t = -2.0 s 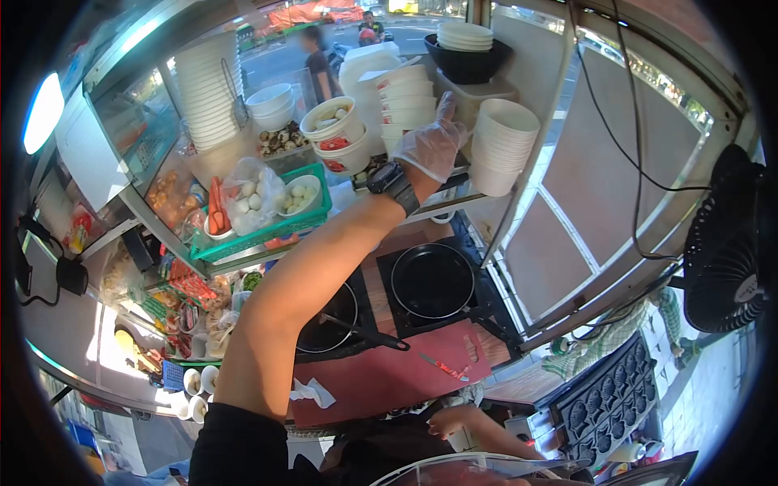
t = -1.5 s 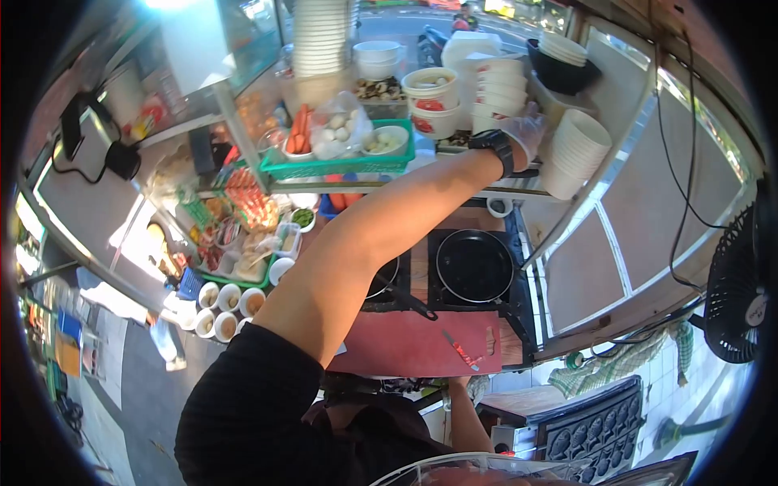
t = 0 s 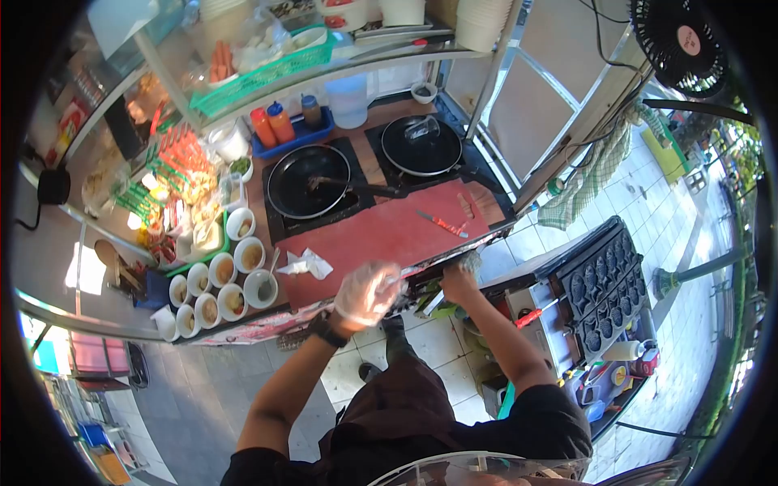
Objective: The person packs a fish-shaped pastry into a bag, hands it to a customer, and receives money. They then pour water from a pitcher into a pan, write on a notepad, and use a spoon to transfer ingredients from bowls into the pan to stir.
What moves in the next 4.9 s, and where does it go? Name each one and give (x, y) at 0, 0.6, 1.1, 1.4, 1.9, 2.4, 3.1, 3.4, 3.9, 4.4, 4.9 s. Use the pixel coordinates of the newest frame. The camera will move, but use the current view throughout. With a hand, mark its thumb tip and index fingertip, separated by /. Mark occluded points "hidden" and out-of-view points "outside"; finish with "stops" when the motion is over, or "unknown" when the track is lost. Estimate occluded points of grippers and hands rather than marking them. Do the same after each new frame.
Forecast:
clear plastic cup: (421, 129) (436, 114) (408, 108) (334, 164) (277, 351) (249, 365) (331, 310) (381, 105) outside (444, 4) (441, 10)
crumpled white tissue: (306, 264) (306, 264) (306, 264) (306, 264) (306, 264) (306, 264) (374, 228) (391, 214) (393, 221) stops
left hand: (398, 285)/(395, 274) (434, 132)/(445, 115) (404, 94)/(409, 105) (320, 151)/(330, 151) (267, 343)/(266, 343) (245, 354)/(247, 358) (316, 314)/(313, 311) (365, 129)/(371, 120) (441, 7)/(444, 8) (444, 14)/outside (422, 266)/(426, 228)
right hand: (441, 280)/(447, 273) (394, 321)/(388, 309) (327, 303)/(329, 291) (314, 284)/(317, 271) (316, 275)/(319, 260) (328, 301)/(330, 285) (373, 242)/(372, 236) (397, 242)/(398, 217) (428, 254)/(424, 246) (460, 182)/(457, 170) outside

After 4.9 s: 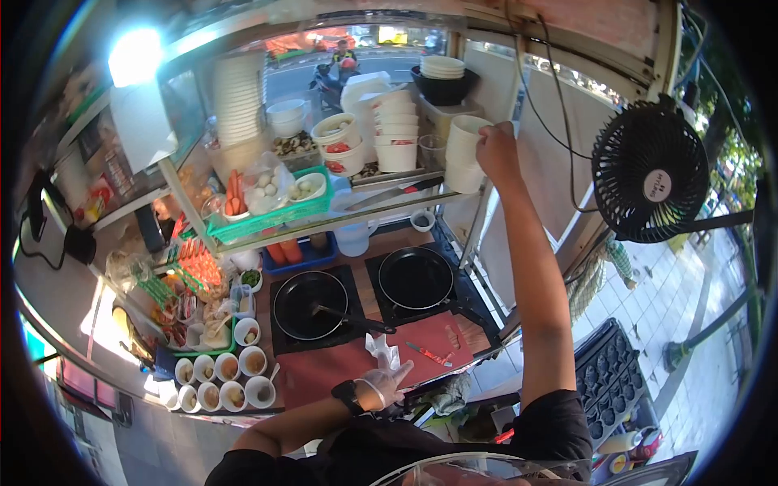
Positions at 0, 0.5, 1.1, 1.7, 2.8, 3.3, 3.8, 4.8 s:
crumpled white tissue: (382, 351) (376, 354) (328, 447) (324, 441) hidden hidden hidden hidden
small red knife: (429, 355) (429, 355) (429, 355) (425, 349) (351, 197) (351, 197) (351, 197) hidden
white paper bowl with red print: (472, 126) (474, 112) (314, 368) stops
white paper bowl with red logo: (442, 63) (442, 63) (442, 63) (442, 63) (442, 63) (436, 64) (450, 45) (422, 346)
left hand: (402, 394)/(409, 362) (385, 370)/(387, 363) (325, 448)/(325, 442) (322, 443)/(325, 432) (321, 369)/(316, 336) (347, 411)/(353, 385) (346, 410)/(351, 390) (292, 456)/(293, 449)
right hand: (485, 136)/(482, 128) (480, 121)/(482, 116) (328, 390)/(322, 380) (436, 358)/(439, 355) (358, 274)/(345, 261) (450, 66)/(451, 61) (462, 50)/(459, 44) (335, 435)/(333, 431)

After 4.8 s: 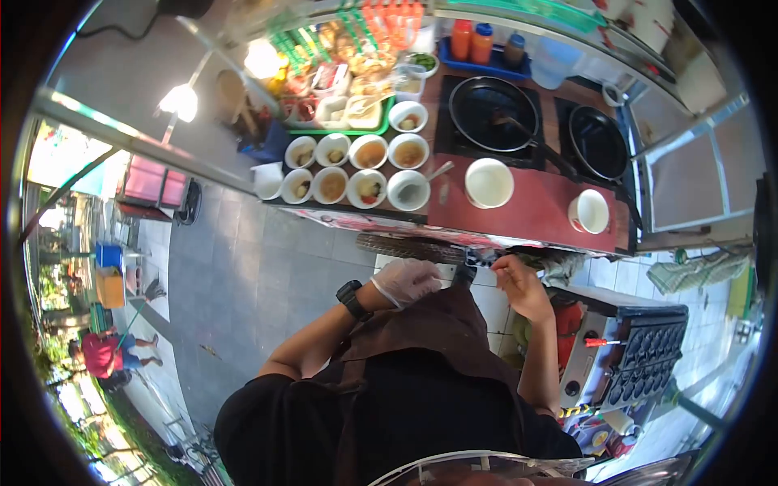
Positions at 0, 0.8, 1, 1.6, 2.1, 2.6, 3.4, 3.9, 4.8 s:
small white cup: (267, 180) (259, 170) (254, 165) outside hidden hidden hidden hidden hidden
left hand: (436, 285)/(436, 275) (328, 314)/(330, 306) (320, 304)/(321, 297) (315, 296)/(317, 290) (316, 292)/(316, 288) (326, 310)/(328, 308) (332, 323)/(328, 323) (328, 311)/(329, 306) (507, 240)/(513, 218)
right hand: (501, 272)/(499, 267) (272, 171)/(267, 161) (255, 156)/(263, 143) outside unknown

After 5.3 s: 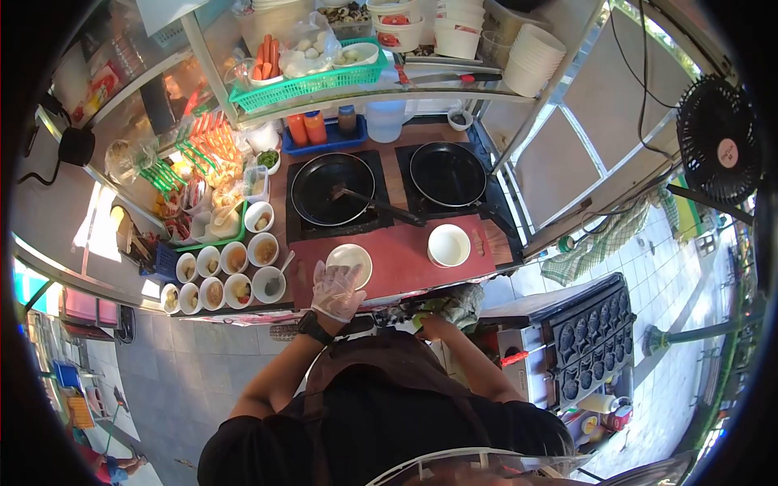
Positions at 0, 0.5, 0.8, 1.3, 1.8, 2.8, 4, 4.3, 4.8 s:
large knife with black and red handle: (452, 78) (452, 78) (452, 78) (452, 78) (452, 78) (445, 76) (352, 183) (303, 184) (305, 188)
sausage: hidden hidden hidden hidden (268, 15) (305, 39) (305, 187) (301, 186) (297, 183)
left hand: (361, 294)/(359, 267) (343, 299)/(333, 275) (252, 203)/(242, 183) (272, 56)/(271, 53) (280, 6)/outside (324, 40)/(323, 36) (296, 173)/(316, 179) (299, 173)/(317, 179) (295, 170)/(311, 177)
right hand: (414, 336)/(419, 325) (418, 248)/(432, 212) (424, 265)/(444, 218) (422, 257)/(450, 208) (452, 144)/(455, 108) (464, 75)/(460, 69) (358, 205)/(364, 193) (314, 213)/(318, 206) (312, 200)/(314, 195)

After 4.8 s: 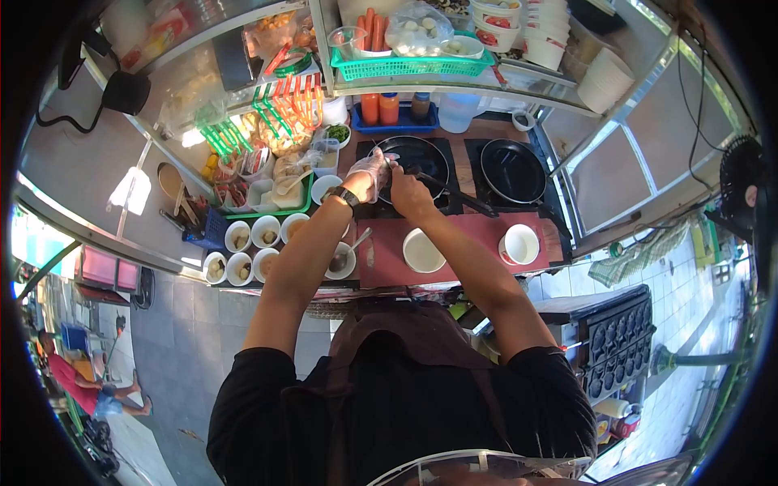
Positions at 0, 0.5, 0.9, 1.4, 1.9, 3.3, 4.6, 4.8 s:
left hand: (378, 147)/(392, 156) (378, 146)/(390, 159) (381, 148)/(389, 164) (390, 153)/(389, 166) (383, 162)/(388, 163) (378, 141)/(385, 152) (382, 148)/(386, 155) (378, 151)/(386, 154)
right hand: (397, 179)/(397, 175) (397, 176)/(399, 168) (390, 179)/(395, 171) (394, 178)/(396, 173) (413, 181)/(402, 152) (400, 182)/(404, 161) (398, 190)/(401, 168) (402, 183)/(399, 170)

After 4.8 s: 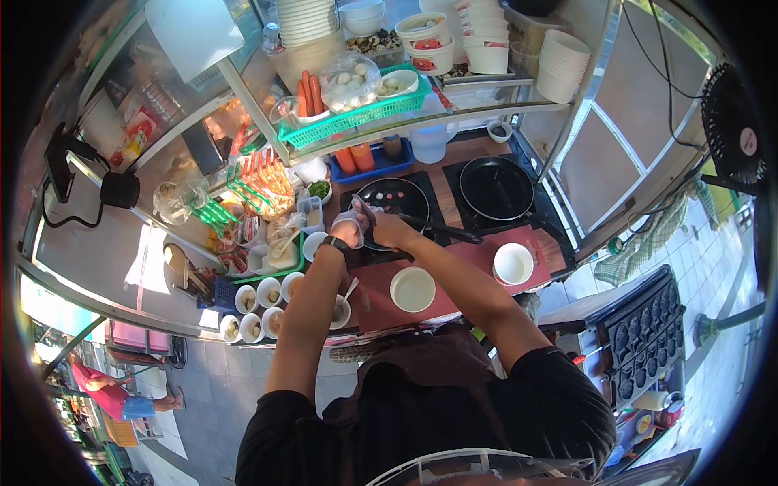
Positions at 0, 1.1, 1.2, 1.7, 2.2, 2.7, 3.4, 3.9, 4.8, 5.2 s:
large knife with black and red handle: (367, 211) (464, 135) (478, 104) (469, 89) (472, 98) stops
green pen: hidden hidden hidden hidden hidden (250, 124) outside (186, 26) (196, 17) (190, 21)
left hand: (356, 201)/(364, 203) (374, 220)/(371, 205) (378, 221)/(373, 203) (371, 324)/(371, 297) (293, 366)/(304, 352) (284, 363)/(296, 353) (295, 338)/(305, 333) (298, 330)/(306, 321) stops
right hand: (377, 231)/(375, 217) (495, 149)/(484, 137) (512, 113)/(502, 101) (491, 90)/(485, 84) (275, 161)/(273, 150) (263, 158)/(268, 157) (157, 22)/(155, 10) (156, 34)/(161, 24) (164, 28)/(171, 19) (156, 33)/(168, 21)

